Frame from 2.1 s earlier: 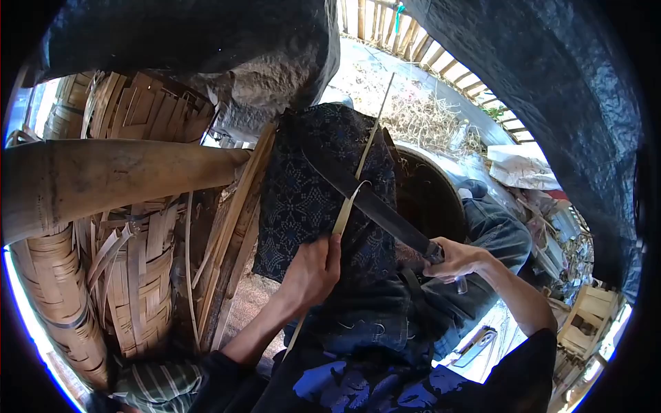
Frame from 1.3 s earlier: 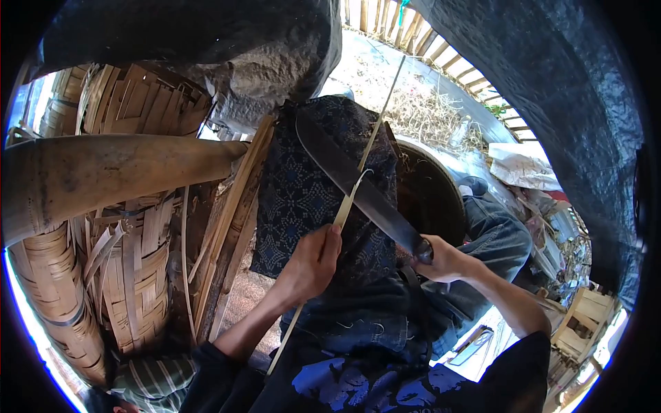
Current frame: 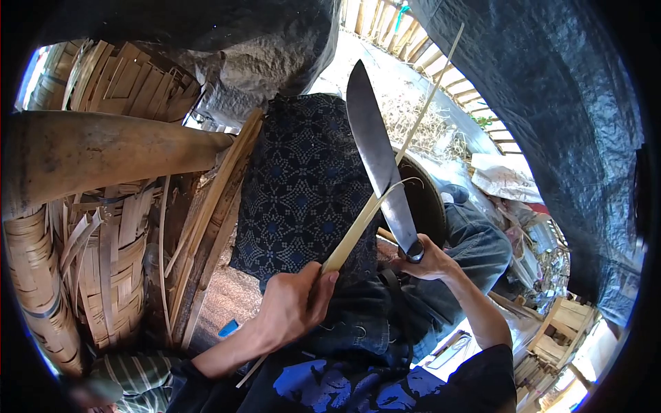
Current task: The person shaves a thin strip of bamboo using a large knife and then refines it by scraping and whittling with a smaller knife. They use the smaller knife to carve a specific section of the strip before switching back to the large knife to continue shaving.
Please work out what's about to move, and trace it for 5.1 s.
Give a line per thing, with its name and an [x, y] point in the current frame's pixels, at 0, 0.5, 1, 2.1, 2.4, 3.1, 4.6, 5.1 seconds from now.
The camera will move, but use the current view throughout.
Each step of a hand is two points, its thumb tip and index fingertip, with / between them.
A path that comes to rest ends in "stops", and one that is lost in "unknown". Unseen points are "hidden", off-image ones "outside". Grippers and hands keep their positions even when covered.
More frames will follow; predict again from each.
large machete knife: [386, 178] [379, 182] [377, 201] [394, 198] [384, 192] [419, 183] hidden hidden
thin bamboo strip: [362, 222] [352, 214] [313, 224] [329, 191] [327, 187] [352, 179] hidden hidden
left hand: [333, 276]/[317, 287] [320, 261]/[314, 290] [296, 246]/[275, 253] [322, 195]/[299, 205] [325, 196]/[303, 206] [342, 187]/[324, 202] unknown
right hand: [392, 265]/[403, 261] [396, 266]/[407, 261] [396, 276]/[406, 267] [404, 267]/[409, 260] [380, 263]/[390, 254] [422, 253]/[430, 242] unknown

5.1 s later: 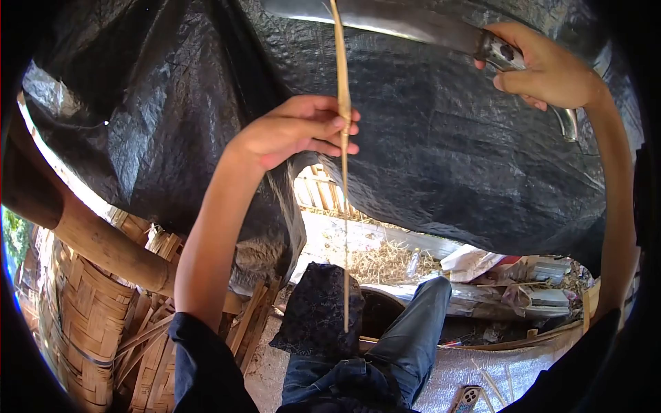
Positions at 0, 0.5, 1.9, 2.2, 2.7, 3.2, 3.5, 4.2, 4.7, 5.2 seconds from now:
large machete knife: [434, 28] [410, 191] [345, 222] [344, 227] [365, 215] [365, 213] [369, 210] [385, 208] [390, 202] [394, 210]
thin bamboo strip: [344, 98] [366, 122] [318, 153] [321, 154] [340, 156] [351, 174] [361, 172] [372, 179] [375, 173] [386, 184]
left hand: [347, 123]/[354, 119] [311, 187]/[316, 179] [286, 133]/[275, 153] [288, 143]/[278, 162] [236, 143]/[238, 142] [328, 209]/[337, 234] [331, 211]/[341, 233] [336, 217]/[345, 240] [336, 212]/[348, 236] [342, 223]/[349, 244]
right hand: [500, 80]/[477, 40] [469, 228]/[464, 206] [417, 274]/[416, 243] [412, 278]/[414, 249] [440, 265]/[436, 231] [436, 269]/[432, 239] [430, 275]/[427, 253] [456, 248]/[458, 219] [460, 245]/[455, 212] [449, 263]/[451, 237]

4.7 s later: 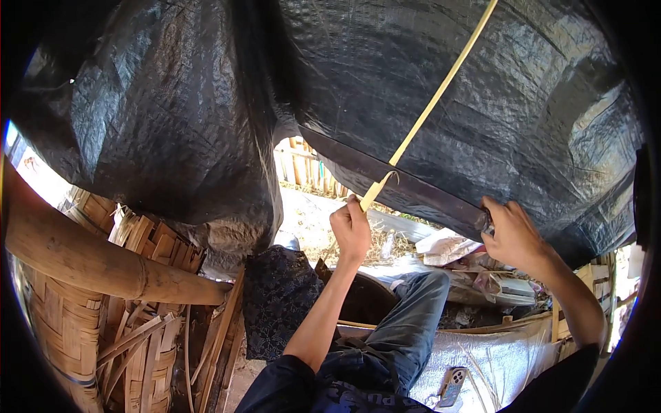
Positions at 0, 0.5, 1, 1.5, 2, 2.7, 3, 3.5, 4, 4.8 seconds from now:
large machete knife: [415, 190] [413, 198] [402, 197] [429, 195] [474, 190] [484, 262] [379, 323] [349, 331] [347, 329] [329, 353]
thin bamboo strip: [397, 157] [403, 169] [397, 168] [409, 174] [441, 174] [454, 282] [362, 331] [323, 333] [322, 336] [311, 355]
left hand: [351, 196]/[360, 223] [352, 207]/[357, 230] [358, 204]/[368, 227] [365, 198]/[371, 219] [398, 181]/[394, 214] [422, 290]/[411, 311] [345, 345]/[347, 361] [307, 340]/[308, 350] [313, 342]/[311, 350] [266, 353]/[263, 348]
right hand: [484, 239]/[481, 207] [470, 256]/[471, 230] [469, 254]/[475, 228] [472, 262]/[470, 246] [493, 264]/[495, 249] [494, 345]/[503, 326] [418, 364]/[424, 349] [381, 369]/[381, 360] [380, 368]/[380, 362] [381, 376]/[377, 366]

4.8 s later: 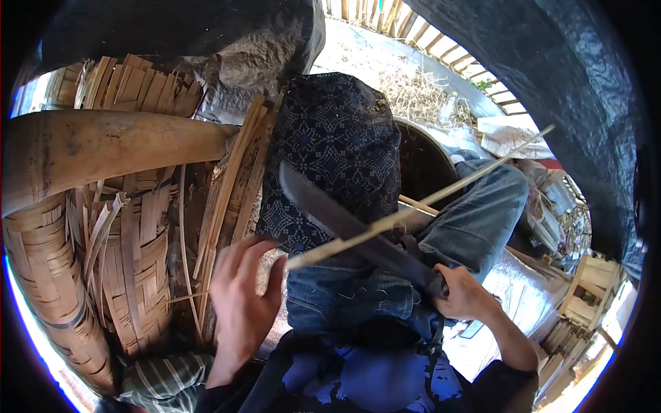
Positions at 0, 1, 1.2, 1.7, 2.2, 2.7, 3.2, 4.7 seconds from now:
large machete knife: [374, 246] [352, 229] stops
thin bamboo strip: [346, 244] [351, 238] [351, 238] [361, 221] [361, 229] [367, 218] stops
left hand: [278, 255]/[272, 247] [320, 256]/[308, 245] [323, 260]/[315, 249] [401, 190]/[375, 173] [394, 182]/[384, 179] [393, 180]/[386, 182] [395, 182]/[388, 184] [402, 177]/[392, 179]
right hand: [435, 298]/[433, 280] [420, 235]/[431, 223] [377, 220]/[392, 207] [357, 224]/[375, 214] [367, 221]/[376, 219] [371, 226]/[381, 223] [376, 229]/[385, 227] [374, 240]/[395, 235]

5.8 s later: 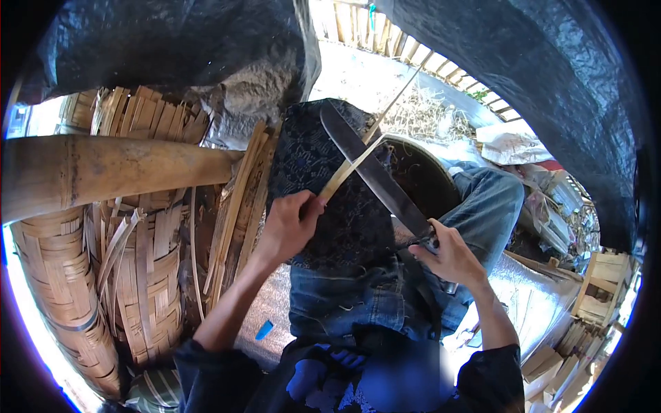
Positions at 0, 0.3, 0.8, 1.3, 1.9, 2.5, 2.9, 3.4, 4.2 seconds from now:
large machete knife: [386, 189] [396, 176] [359, 191] [386, 181] [369, 201] [379, 184] [430, 192] [498, 281] hidden
thin bamboo strip: [330, 189] [337, 187] [328, 187] [320, 185] [320, 181] [317, 184] [317, 179] [310, 153] [335, 182]
left hand: [320, 200]/[311, 208] [328, 195]/[316, 201] [321, 191]/[315, 206] [315, 195]/[294, 203] [318, 188]/[303, 196] [317, 190]/[303, 191] [307, 187]/[302, 188] [297, 172]/[295, 174] [324, 201]/[322, 202]
right hand: [414, 248]/[424, 217] [420, 237]/[418, 223] [399, 257]/[393, 237] [409, 241]/[410, 219] [390, 262]/[392, 247] [396, 251]/[400, 241] [443, 278]/[455, 253] [464, 330]/[470, 326] [470, 241]/[475, 232]

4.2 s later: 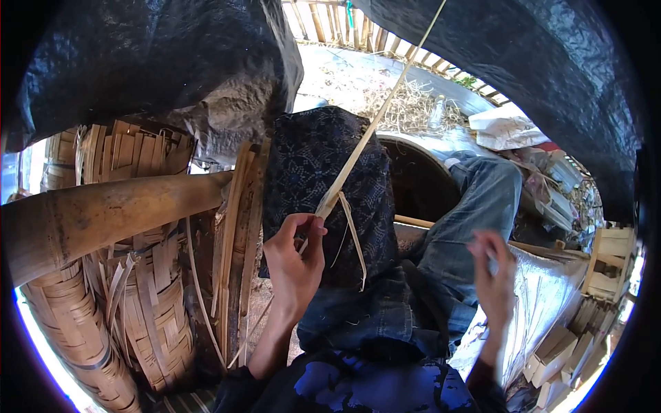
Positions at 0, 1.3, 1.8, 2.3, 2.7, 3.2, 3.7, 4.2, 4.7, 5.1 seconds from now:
thin bamboo strip: [328, 201] [318, 190] [318, 189] [317, 195] [313, 187] [309, 188] [307, 197] [304, 239] stops
small knife with blue handle: hidden hidden hidden hidden hidden hidden [527, 287] [387, 183] [387, 187] [390, 190]
left hand: [319, 223]/[317, 224] [297, 214]/[313, 224] [307, 215]/[317, 225] [307, 217]/[316, 225] [299, 215]/[311, 226] [293, 215]/[302, 228] [293, 233]/[308, 260] [291, 251]/[281, 273] [296, 252]/[284, 266] [299, 252]/[284, 266]
right hand: [475, 246]/[479, 235] [409, 167]/[405, 164] [509, 269]/[513, 262] [463, 325]/[476, 323] [447, 345]/[455, 343] [439, 370]/[444, 368] [518, 298]/[519, 286] [396, 186]/[403, 192] [396, 190]/[403, 205] [396, 195]/[406, 208]

